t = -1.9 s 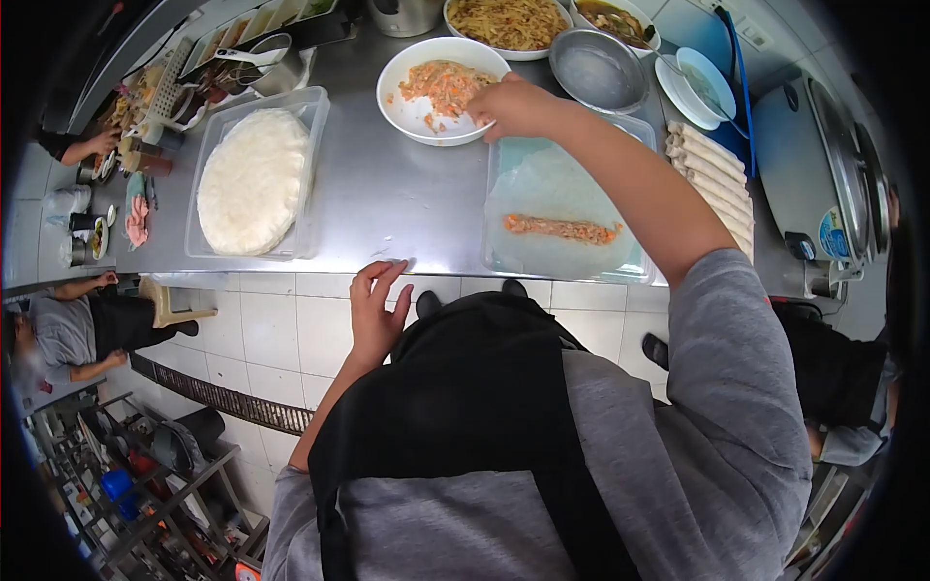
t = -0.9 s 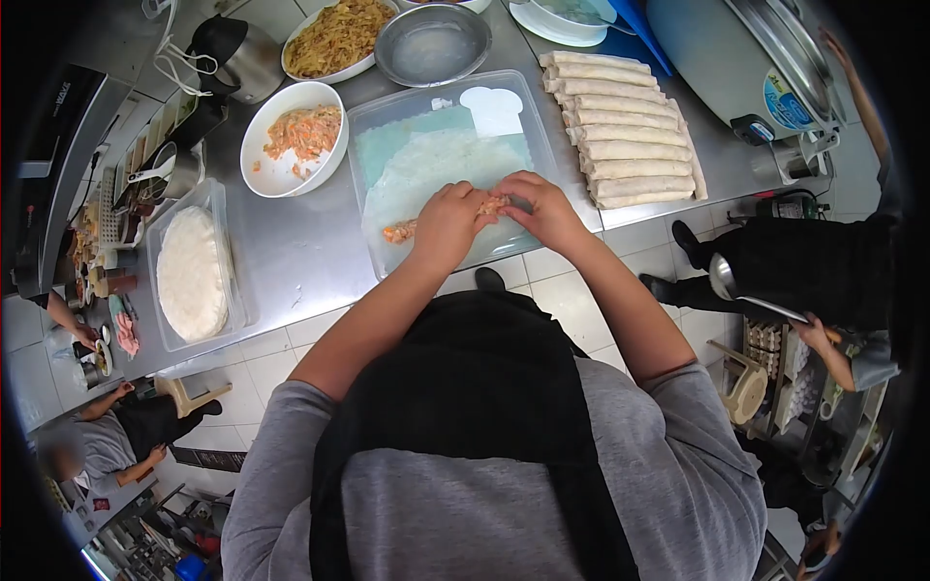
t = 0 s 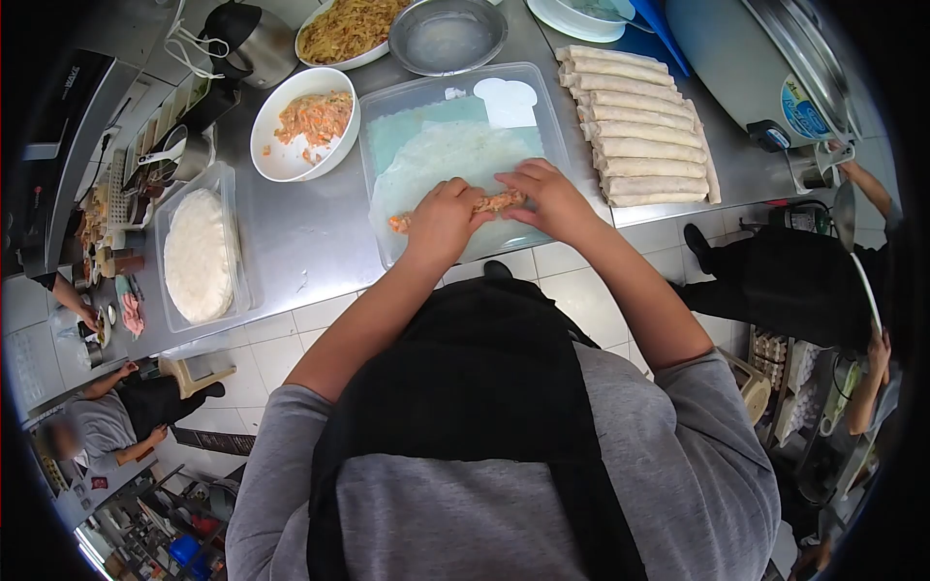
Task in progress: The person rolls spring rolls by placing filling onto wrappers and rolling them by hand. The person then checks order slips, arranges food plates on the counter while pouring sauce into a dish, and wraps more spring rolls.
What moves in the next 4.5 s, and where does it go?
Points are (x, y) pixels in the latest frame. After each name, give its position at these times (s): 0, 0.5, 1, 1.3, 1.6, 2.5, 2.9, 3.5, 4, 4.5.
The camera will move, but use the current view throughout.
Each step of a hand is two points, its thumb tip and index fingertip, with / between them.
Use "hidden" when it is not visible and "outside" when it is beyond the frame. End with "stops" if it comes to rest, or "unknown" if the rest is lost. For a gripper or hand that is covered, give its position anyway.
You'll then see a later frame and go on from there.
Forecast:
strip of orange filling: (480, 205) (473, 209) (460, 211) (462, 211) (462, 212) (455, 214) (455, 215) (451, 217) (445, 217) (414, 225)
left hand: (490, 217)/(482, 197) (481, 222)/(474, 200) (420, 234)/(412, 214) (414, 239)/(404, 210) (413, 243)/(406, 213) (428, 236)/(421, 212) (408, 244)/(401, 217) (416, 284)/(419, 249) (417, 264)/(415, 255) (372, 257)/(363, 237)
right hand: (512, 210)/(502, 189) (498, 222)/(489, 195) (508, 217)/(500, 190) (516, 215)/(509, 184) (520, 210)/(512, 174) (492, 223)/(484, 196) (509, 224)/(503, 191) (524, 231)/(515, 190) (490, 213)/(483, 177) (337, 168)/(320, 130)

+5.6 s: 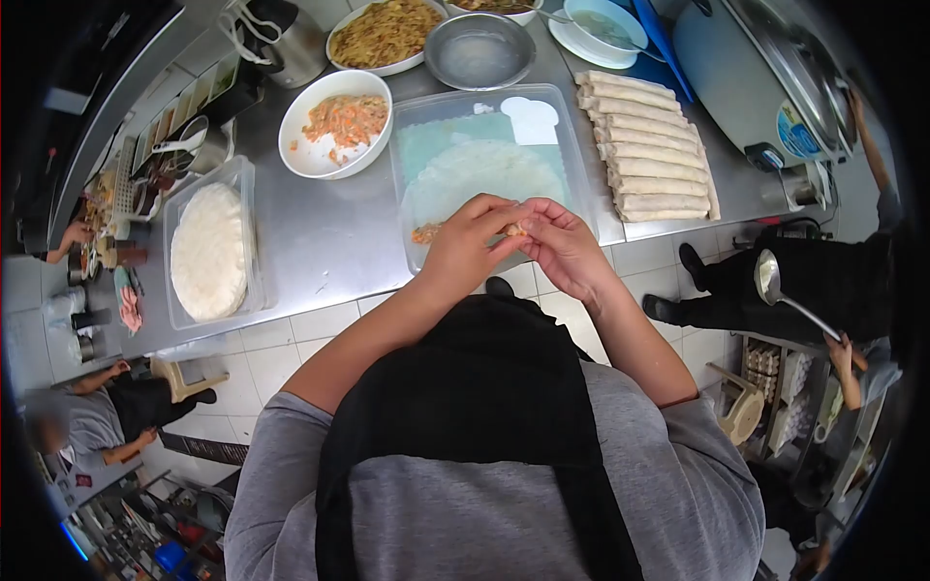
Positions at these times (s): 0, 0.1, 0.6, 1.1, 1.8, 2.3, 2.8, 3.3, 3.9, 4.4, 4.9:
spring roll wrapper: (477, 182) (477, 182) (477, 182) (477, 182) (477, 182) (477, 182) (477, 182) (486, 199) (488, 183) (479, 200) (490, 207)
strip of orange filling: (430, 234) (430, 233) (465, 227) (436, 232) (463, 230) (468, 228) (482, 227) (477, 227) hidden hidden hidden
left hand: (520, 243)/(528, 212) (521, 240)/(531, 217) (543, 226)/(543, 208) (529, 219)/(526, 197) (537, 226)/(535, 209) (521, 235)/(520, 217) (434, 247)/(430, 224) (446, 268)/(450, 257) (489, 224)/(493, 203) (493, 240)/(501, 216) (494, 246)/(507, 223)
right hand: (529, 218)/(520, 209) (539, 222)/(530, 215) (620, 173)/(605, 169) (363, 116)/(340, 96) (548, 226)/(543, 214) (537, 232)/(532, 212) (535, 236)/(531, 209) (537, 247)/(536, 221) (528, 180)/(524, 173) (497, 178)/(468, 163) (528, 239)/(517, 216)

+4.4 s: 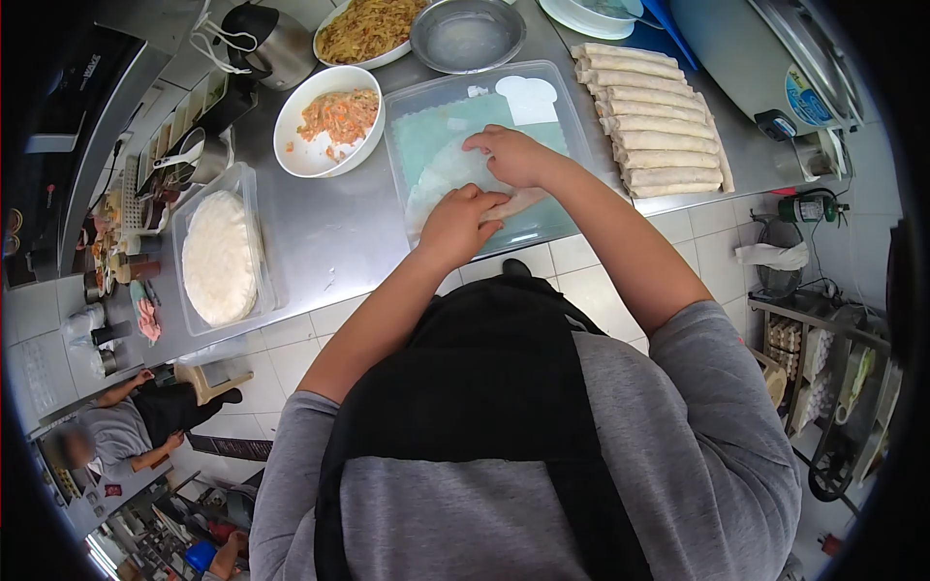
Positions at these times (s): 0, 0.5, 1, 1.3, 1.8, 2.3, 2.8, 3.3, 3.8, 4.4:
spring roll wrapper: (477, 186) (484, 192) (490, 199) (491, 205) (486, 210) (485, 208) (485, 196) (497, 190) (496, 186) (501, 176)
left hand: (496, 225)/(503, 200) (497, 232)/(510, 207) (492, 233)/(509, 208) (475, 238)/(478, 217) (447, 252)/(441, 223) (432, 227)/(430, 222) (479, 219)/(478, 173) (484, 242)/(488, 199) (479, 213)/(483, 178) (490, 214)/(491, 171)
right hand: (497, 161)/(466, 148) (532, 222)/(519, 199) (540, 230)/(533, 208) (542, 231)/(536, 211) (552, 230)/(550, 213) (557, 212)/(550, 200) (508, 220)/(493, 178) (524, 228)/(505, 197) (523, 203)/(507, 175) (525, 202)/(507, 172)

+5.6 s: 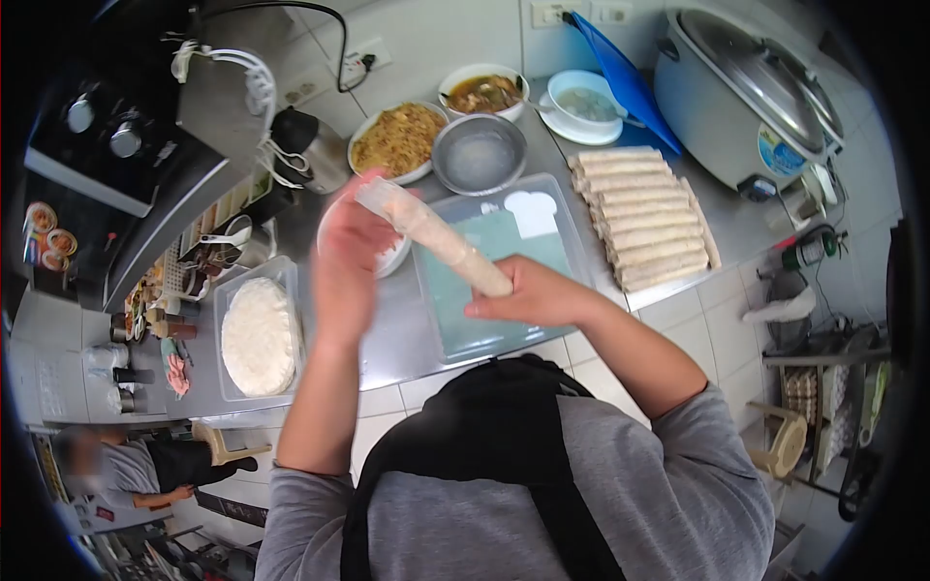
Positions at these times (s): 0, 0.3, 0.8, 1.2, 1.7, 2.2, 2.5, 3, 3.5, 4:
spring roll wrapper: (436, 237) (407, 259) (365, 240) (349, 243) (348, 276) (323, 326) (305, 302) (324, 310) (353, 223) (260, 256)
left hand: (387, 212)/(391, 180) (403, 229)/(419, 233) (397, 224)/(370, 227) (379, 228)/(352, 226) (395, 273)/(360, 266) (386, 357)/(370, 341) (372, 305)/(336, 316) (365, 284)/(343, 275) (167, 305)/(214, 191) (225, 244)/(238, 213)
right hand: (467, 313)/(481, 313) (427, 327)/(423, 303) (338, 357)/(337, 258) (329, 299)/(337, 262) (316, 372)/(339, 294) (278, 438)/(303, 337) (229, 392)/(277, 281) (297, 392)/(319, 326) (418, 157)/(350, 125) (316, 371)/(308, 306)

